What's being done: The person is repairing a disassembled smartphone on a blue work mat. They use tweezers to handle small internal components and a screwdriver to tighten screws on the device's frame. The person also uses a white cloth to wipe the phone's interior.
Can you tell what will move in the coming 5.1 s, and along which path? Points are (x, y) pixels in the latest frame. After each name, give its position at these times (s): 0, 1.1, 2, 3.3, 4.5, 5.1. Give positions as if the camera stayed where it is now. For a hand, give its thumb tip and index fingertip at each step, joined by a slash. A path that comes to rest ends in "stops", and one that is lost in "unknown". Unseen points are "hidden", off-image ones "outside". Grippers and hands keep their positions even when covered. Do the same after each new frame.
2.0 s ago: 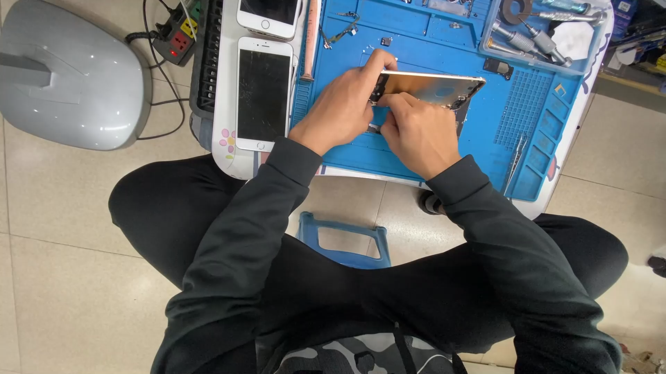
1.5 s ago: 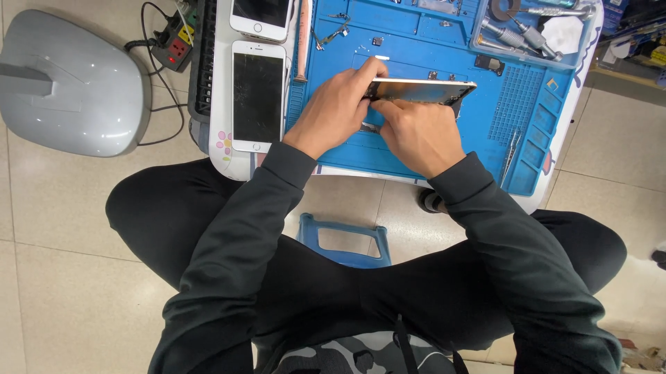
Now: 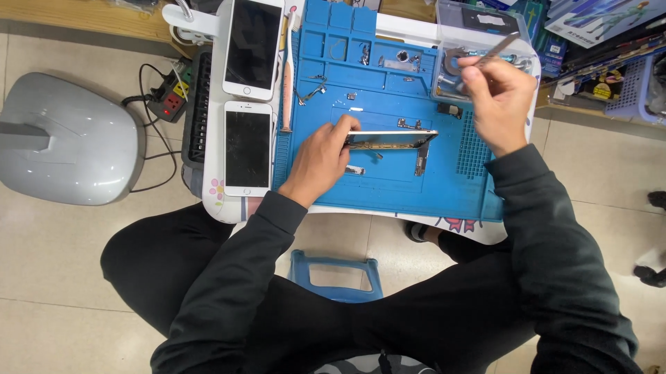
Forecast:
curved metal tweezers: (485, 58) (426, 73) (447, 81) (420, 100) (418, 128) (416, 128)
left hand: (346, 148)/(355, 133) (344, 148)/(355, 131) (343, 152)/(359, 130) (367, 127)/(373, 120) stops
right hand: (467, 66)/(459, 74) (410, 77)/(409, 84) (429, 80)/(422, 82) (403, 103)/(396, 108) (391, 126)/(393, 127) (393, 126)/(393, 127)

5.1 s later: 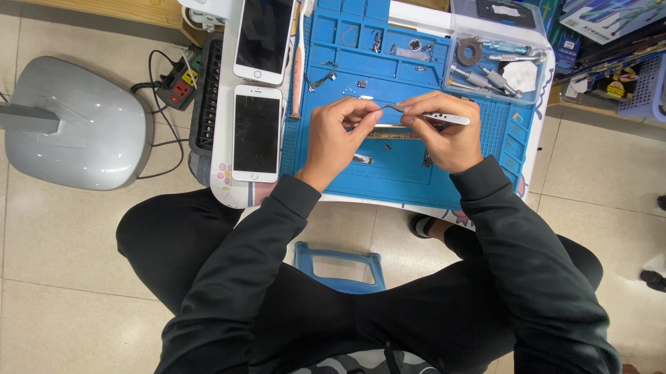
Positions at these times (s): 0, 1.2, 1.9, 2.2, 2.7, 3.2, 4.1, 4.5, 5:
gold phone back housing: (388, 132) (388, 131) (387, 131) (391, 130) (404, 131) stops
curved metal tweezers: (427, 114) (428, 107) (425, 107) (454, 120) (395, 148) (392, 142) stops
right hand: (403, 113)/(403, 114) (406, 106)/(406, 103) (406, 108)/(406, 104) (421, 116)/(424, 112) (377, 146)/(377, 141) (376, 140)/(375, 137) stops

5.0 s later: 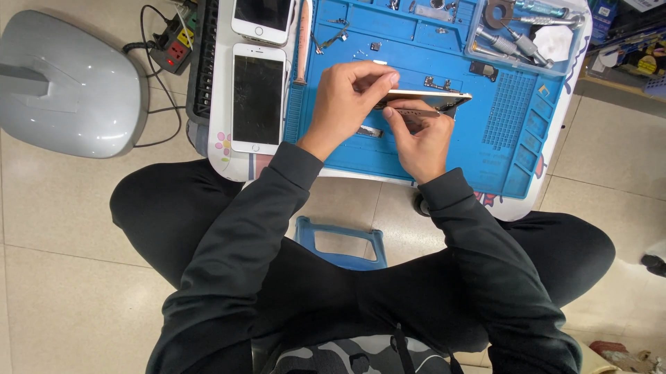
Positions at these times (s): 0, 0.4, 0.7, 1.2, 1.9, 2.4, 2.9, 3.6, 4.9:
gold phone back housing: (423, 101) (423, 101) (422, 102) (421, 102) (424, 102) (421, 101) (408, 97) (413, 97) (401, 95)
curved metal tweezers: (411, 111) (410, 112) (411, 112) (508, 140) (528, 162) hidden hidden (502, 144) (502, 144)
silver precision screwdriver: (528, 49) (528, 49) (528, 49) (528, 49) (528, 49) (528, 49) (528, 49) hidden (406, 90)
left hand: (395, 78)/(400, 77) (395, 79)/(400, 77) (395, 79)/(400, 77) (396, 78)/(400, 74) (397, 75)/(405, 79) (395, 73)/(404, 82) (398, 89)/(398, 67) (361, 101)/(370, 87) (355, 103)/(367, 86)
right hand: (388, 109)/(388, 108) (388, 109)/(387, 107) (389, 109)/(388, 107) (481, 127)/(480, 125) (512, 157)/(522, 142) (489, 117)/(484, 108) (449, 85)/(450, 93) (478, 60)/(479, 50) (398, 86)/(401, 91)

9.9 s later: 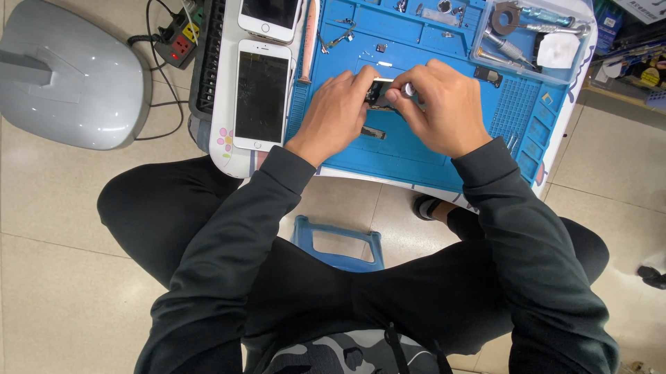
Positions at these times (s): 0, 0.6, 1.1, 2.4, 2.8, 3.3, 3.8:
gold phone back housing: (398, 96) (419, 98) (420, 95) (418, 100) (418, 101) (419, 100) hidden
left hand: (363, 103)/(372, 87) (362, 99)/(378, 74) (360, 100)/(371, 85) stops
right hand: (394, 89)/(399, 91) (380, 79)/(391, 82) (385, 71)/(378, 61) (381, 72)/(370, 66) (375, 74)/(370, 68) (372, 74)/(374, 71) (379, 77)/(374, 68)

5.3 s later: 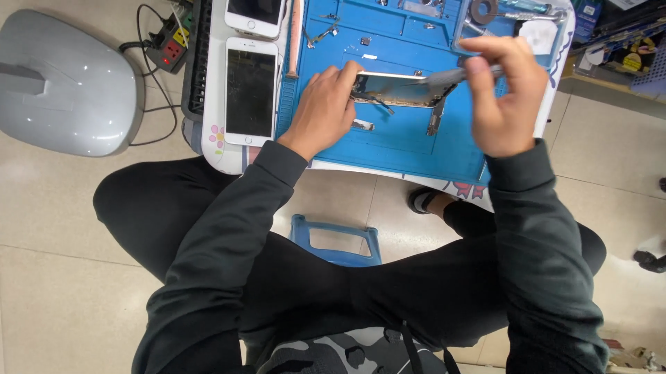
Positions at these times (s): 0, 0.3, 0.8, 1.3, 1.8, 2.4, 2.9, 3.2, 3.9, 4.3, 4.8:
gold phone back housing: (402, 90) (402, 89) (398, 90) (445, 38) (442, 78) (375, 100) (397, 111) (398, 107) (384, 102) stops
silver precision screwdriver: (458, 76) (553, 51) (529, 38) (523, 38) (517, 39) stops
left hand: (347, 99)/(359, 79) (363, 99)/(364, 76) (360, 106)/(363, 85) (411, 93)/(401, 65) (432, 139)/(419, 115) (394, 90)/(375, 72) (397, 138)/(414, 101) (404, 135)/(414, 98) (394, 131)/(397, 99) stops
right hand: (475, 56)/(464, 45) (573, 45)/(567, 41) (533, 40)/(538, 27) (517, 59)/(500, 48) (442, 106)/(437, 119) (419, 103)/(413, 101) (428, 91)/(417, 92) (444, 83)/(438, 67) (498, 78)/(495, 71) (484, 64)/(480, 64) (483, 68)/(483, 62)

